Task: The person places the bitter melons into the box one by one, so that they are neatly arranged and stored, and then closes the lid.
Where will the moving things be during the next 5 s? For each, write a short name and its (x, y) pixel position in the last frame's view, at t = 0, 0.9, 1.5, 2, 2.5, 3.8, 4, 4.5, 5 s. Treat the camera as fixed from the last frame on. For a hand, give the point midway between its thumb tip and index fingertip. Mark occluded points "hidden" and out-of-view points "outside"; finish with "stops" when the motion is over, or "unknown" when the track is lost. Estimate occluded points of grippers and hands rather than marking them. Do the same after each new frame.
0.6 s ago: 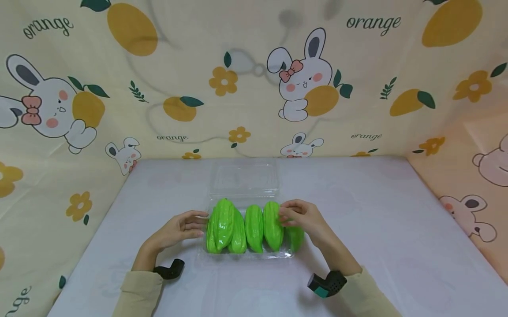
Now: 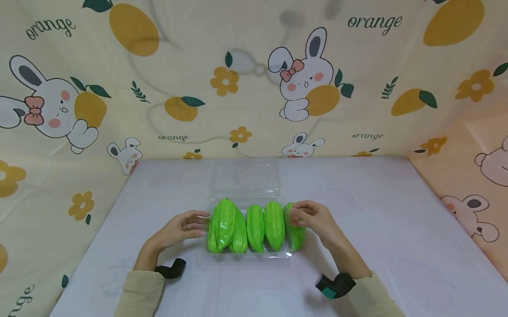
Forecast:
clear plastic clamshell box: (246, 217) (246, 217) (246, 217) (246, 217) (246, 217) (249, 218) (249, 218) (253, 218) (256, 219)
green bitter melon: (295, 228) (295, 228) (295, 228) (295, 228) (295, 227) (307, 216) (307, 214) (304, 213) (301, 215)
right hand: (295, 209) (303, 210) (305, 212) (302, 216) (302, 217) (316, 204) (317, 203) (315, 202) (312, 203)

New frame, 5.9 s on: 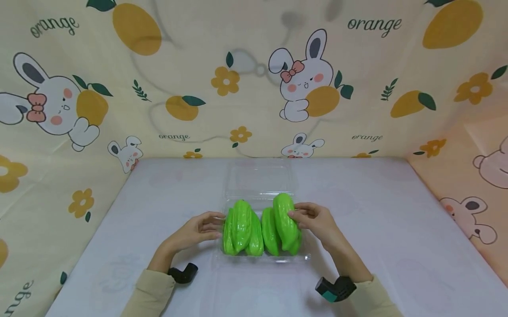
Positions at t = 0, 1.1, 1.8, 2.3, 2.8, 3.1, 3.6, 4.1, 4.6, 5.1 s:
green bitter melon: (286, 222) (272, 226) (270, 226) (264, 227) stops
left hand: (228, 225) (230, 226) (230, 226) (230, 225) (231, 225) (227, 222) (224, 208) (225, 196) (231, 191) (232, 191)
right hand: (296, 209) (280, 212) (275, 212) (278, 212) (295, 205) (305, 200) (308, 198) (306, 192) (302, 190) (300, 190)

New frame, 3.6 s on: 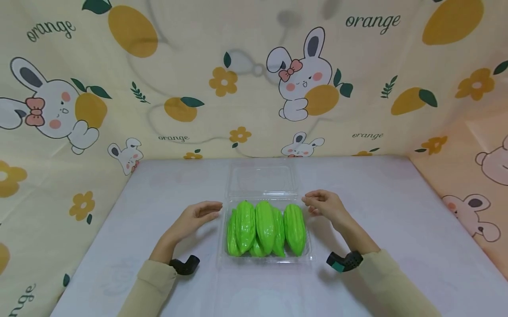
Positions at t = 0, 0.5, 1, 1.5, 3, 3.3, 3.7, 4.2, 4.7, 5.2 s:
left hand: (224, 209) (225, 196) (231, 192) (233, 192) (234, 190) (234, 190) (234, 190) (235, 190) (234, 188) (232, 182)
right hand: (308, 197) (307, 191) stops

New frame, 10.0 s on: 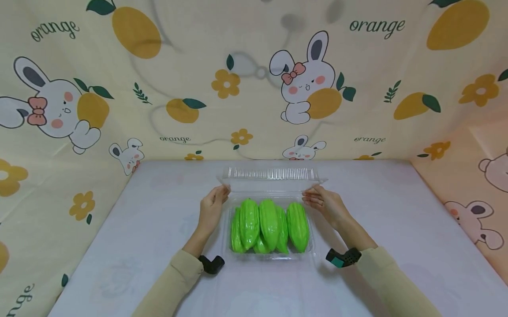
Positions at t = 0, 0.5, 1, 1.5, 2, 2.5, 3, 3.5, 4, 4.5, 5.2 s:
left hand: (231, 186) (230, 186) (231, 187) (231, 191) (232, 195) (232, 198) (232, 201) (233, 203) (233, 205) (233, 206) (228, 200)
right hand: (313, 189) (313, 190) (313, 190) (312, 192) (316, 192) (317, 196) (316, 202) (317, 207) (317, 214) (318, 219) (313, 236)

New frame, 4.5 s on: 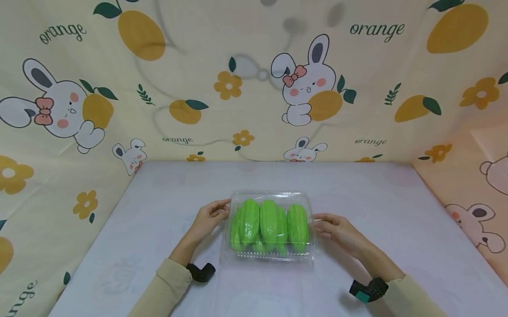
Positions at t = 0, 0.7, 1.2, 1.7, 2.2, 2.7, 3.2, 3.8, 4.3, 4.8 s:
clear plastic clamshell box: (270, 226) (265, 217) (264, 214) (268, 211) (271, 206) stops
left hand: (234, 206) (229, 201) (229, 197) (230, 194) (231, 202) (234, 208) (239, 224) (240, 229) stops
right hand: (318, 220) (314, 237) (308, 239) (311, 233) (312, 229) stops

